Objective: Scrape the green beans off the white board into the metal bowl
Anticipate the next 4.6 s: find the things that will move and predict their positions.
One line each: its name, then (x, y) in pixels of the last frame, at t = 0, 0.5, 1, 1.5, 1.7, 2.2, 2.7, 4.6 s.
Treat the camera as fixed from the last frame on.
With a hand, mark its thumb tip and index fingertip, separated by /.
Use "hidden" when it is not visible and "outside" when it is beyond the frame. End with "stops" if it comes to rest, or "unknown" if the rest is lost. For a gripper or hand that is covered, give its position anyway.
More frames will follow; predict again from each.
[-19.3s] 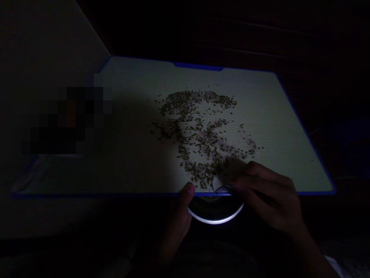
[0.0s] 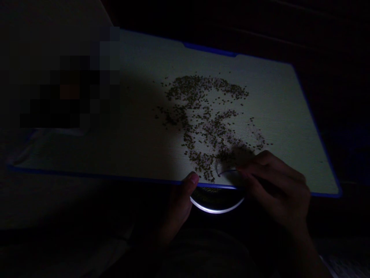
clear plastic scraper: (227, 168) (226, 178) (224, 173) (218, 163) (230, 147) (207, 158) (202, 157) (244, 163)
pile of green mung beans: (208, 124) (209, 123) (208, 124) (206, 121) (204, 120) (204, 115) (206, 117) (207, 120)
right hand: (240, 174)/(237, 174) (239, 181)/(235, 181) (240, 183)/(238, 182) (233, 169)/(226, 166) (241, 155)/(236, 152) (224, 163)/(216, 163) (214, 158)/(207, 155) (258, 163)/(252, 161)

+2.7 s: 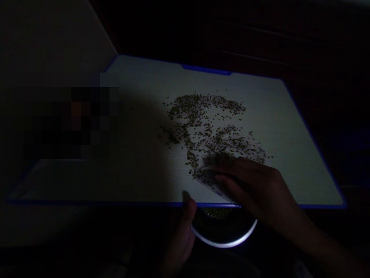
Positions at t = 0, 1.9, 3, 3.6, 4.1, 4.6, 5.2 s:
clear plastic scraper: (208, 177) (249, 179) (243, 190) (247, 182) (241, 192) (240, 185) (227, 193)
right hand: (220, 177)/(213, 174) (263, 179)/(257, 177) (254, 190)/(249, 186) (258, 182)/(255, 182) (254, 192)/(250, 190) (250, 181)/(243, 180) (238, 189)/(231, 188)

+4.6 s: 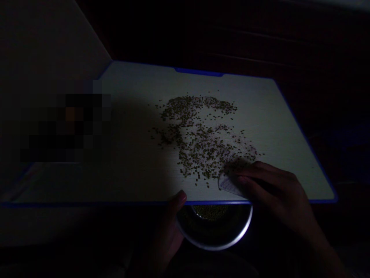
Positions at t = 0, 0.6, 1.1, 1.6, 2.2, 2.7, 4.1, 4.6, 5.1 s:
clear plastic scraper: (230, 183) (216, 191) (221, 183) (215, 183) (215, 192) (219, 180) (201, 178) (201, 194) (206, 178)
left hand: (185, 191)/(191, 183) (186, 191)/(188, 195) (184, 193)/(188, 189) (185, 193)/(189, 184) (186, 191)/(190, 190) (185, 192)/(189, 185) (185, 192)/(188, 190) (186, 194)/(191, 191) (185, 194)/(188, 192)
right hand: (240, 179)/(233, 178) (228, 186)/(221, 186) (230, 176)/(226, 179) (226, 180)/(219, 180) (224, 190)/(218, 191) (227, 176)/(222, 177) (213, 178)/(205, 179) (211, 190)/(204, 192) (218, 175)/(211, 174)

